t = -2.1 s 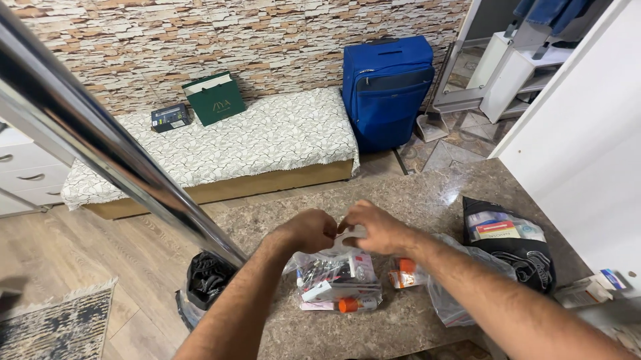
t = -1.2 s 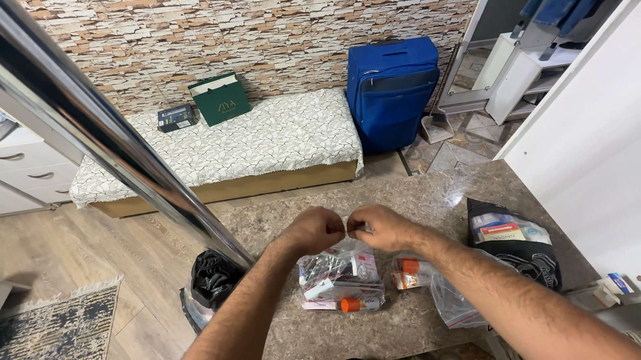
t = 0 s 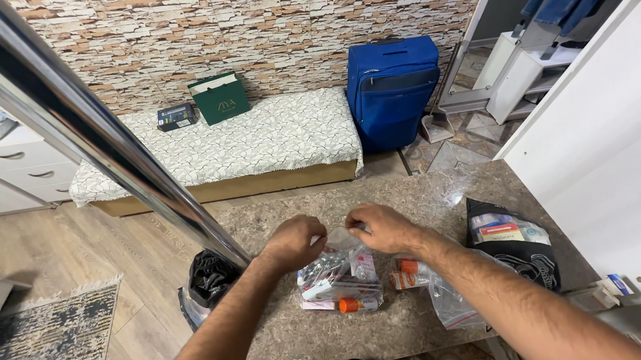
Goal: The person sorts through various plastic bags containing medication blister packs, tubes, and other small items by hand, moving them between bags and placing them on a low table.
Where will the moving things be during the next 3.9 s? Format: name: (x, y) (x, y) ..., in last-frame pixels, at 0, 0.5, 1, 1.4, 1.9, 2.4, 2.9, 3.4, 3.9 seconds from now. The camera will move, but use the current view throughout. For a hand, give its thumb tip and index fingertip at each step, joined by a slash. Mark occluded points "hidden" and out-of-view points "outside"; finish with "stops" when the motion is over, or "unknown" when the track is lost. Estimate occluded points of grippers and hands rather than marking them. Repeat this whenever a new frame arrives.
clear zip bag full of assorted medicines: (339, 275) (338, 274) (336, 272) (334, 270) (334, 265) (342, 265) (342, 263) (340, 260) (340, 257)
left hand: (323, 243)/(323, 240) (323, 237)/(319, 240) (301, 239)/(299, 243) (289, 243)/(286, 246) (305, 264)/(281, 242) (344, 264)/(331, 257) (340, 259)/(331, 253) (323, 236)/(322, 246) (319, 234)/(321, 244)
right hand: (349, 233)/(351, 232) (349, 232)/(352, 231) (353, 231)/(355, 230) (360, 225)/(366, 224) (368, 222)/(370, 220) (369, 226)/(370, 225) (378, 221)/(381, 220) (382, 216)/(382, 214) (382, 204)/(375, 195)

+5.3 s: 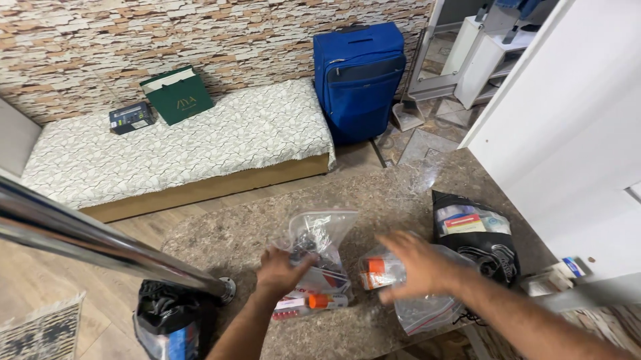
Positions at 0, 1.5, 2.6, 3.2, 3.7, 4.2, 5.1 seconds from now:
clear zip bag full of assorted medicines: (316, 265) (388, 290) (333, 311) stops
clear zip bag with silver blister packs: (421, 298) (452, 210) (278, 276) (284, 285) (296, 282) (291, 268) (270, 277)
left hand: (312, 261)/(285, 245) (381, 239)/(377, 231) (237, 292)/(234, 284) (235, 291)/(238, 273) (253, 265)/(236, 246) (222, 284)/(234, 285) (223, 275)/(219, 272)
right hand: (385, 302)/(380, 235) (525, 103)/(525, 98) (311, 227)/(309, 221) (320, 266)/(330, 231) (296, 218)/(301, 231) (343, 211)/(348, 216) (310, 254)/(326, 204)

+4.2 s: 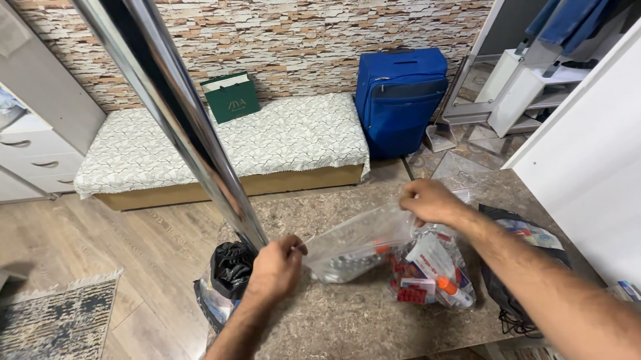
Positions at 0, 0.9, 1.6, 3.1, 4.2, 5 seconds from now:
clear zip bag full of assorted medicines: (433, 262) (433, 262) (433, 262) (433, 262) (433, 262) (461, 240)
clear zip bag with silver blister packs: (353, 248) (331, 255) (331, 261) (345, 251) (344, 246) (340, 233)
left hand: (294, 253)/(301, 256) (299, 242)/(291, 242) (293, 242)/(280, 229) (298, 194)/(301, 195) (304, 210)/(298, 206) (372, 236)/(360, 210)
right hand: (402, 202)/(406, 208) (368, 239)/(380, 198) (368, 228)/(370, 231) (393, 198)/(389, 192) (416, 214)/(425, 198) (445, 288)/(446, 278)

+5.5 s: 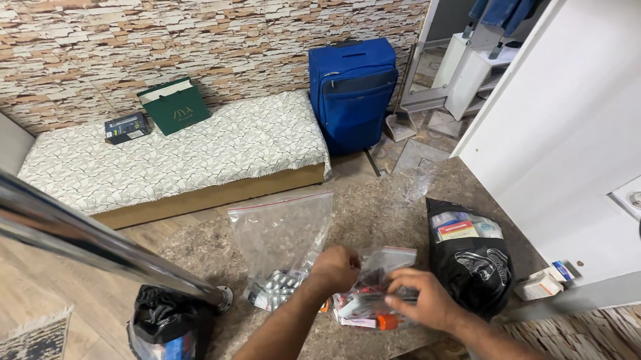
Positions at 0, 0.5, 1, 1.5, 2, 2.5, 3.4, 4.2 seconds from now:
clear zip bag full of assorted medicines: (373, 289) (391, 289) (379, 296) (386, 311) (370, 313) (331, 321) (322, 338) (381, 338)
left hand: (357, 272)/(357, 268) (376, 265)/(370, 263) (350, 267)/(350, 269) (367, 260)/(359, 266) (356, 258)/(355, 262) (349, 260)/(348, 270) (327, 265)/(331, 281) (369, 299)/(363, 315)
right hand: (391, 302)/(393, 292) (395, 233)/(390, 238) (351, 257)/(363, 247) (365, 277)/(362, 272) (360, 270)/(353, 274) (353, 271)/(347, 283) (427, 241)/(432, 244) (386, 295)/(383, 273)

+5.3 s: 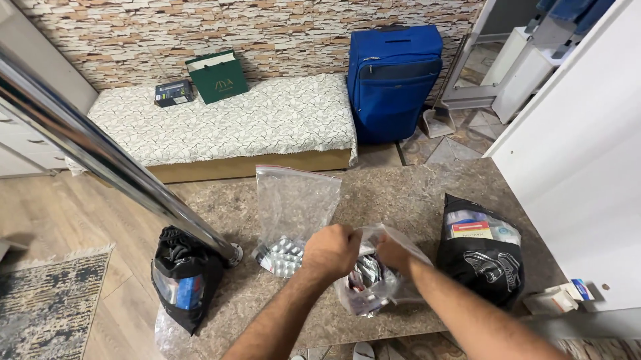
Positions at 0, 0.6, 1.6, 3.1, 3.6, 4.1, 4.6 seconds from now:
left hand: (359, 231)/(351, 246) (383, 237)/(375, 251) (347, 252)/(343, 261) (340, 284)/(331, 274) (334, 267)/(334, 278) (352, 270)/(345, 277) (346, 264)/(368, 270)
right hand: (375, 247)/(376, 244) (375, 252)/(364, 249) (394, 256)/(379, 266) (367, 254)/(356, 254) (359, 248)/(351, 251) (374, 249)/(368, 246) (383, 267)/(373, 259)

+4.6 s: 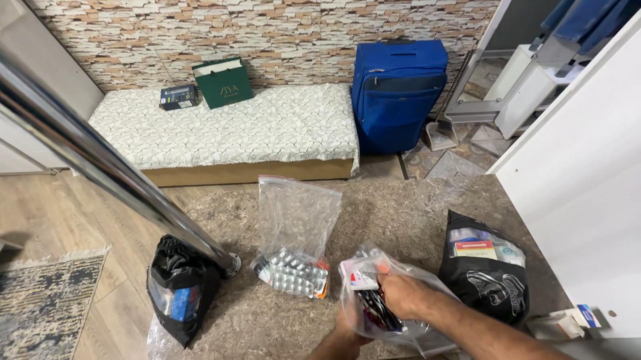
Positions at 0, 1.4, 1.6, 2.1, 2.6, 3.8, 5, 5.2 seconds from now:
clear zip bag full of assorted medicines: (386, 302) (413, 286) (414, 285) (410, 291) (409, 281) stops
clear zip bag with silver blister packs: (295, 238) (295, 238) (295, 238) (295, 238) (295, 238) (281, 278) (271, 281) (270, 286)
purple Moov box and white bottle with orange cap: hidden hidden hidden (435, 282) (486, 272) (304, 250) (290, 263) (266, 292)
left hand: (349, 280)/(372, 287) (377, 293)/(378, 290) (375, 295)/(380, 293) (368, 285)/(368, 288) (300, 208)/(294, 177) (293, 236)/(284, 229) (264, 225)/(258, 245) (262, 225)/(256, 244)
right hand: (388, 286)/(378, 277) (394, 306)/(384, 280) (395, 307)/(384, 281) (442, 280)/(444, 268) (508, 262)/(507, 261) (313, 242)/(297, 224) (295, 260)/(298, 248) (288, 279)/(292, 256)

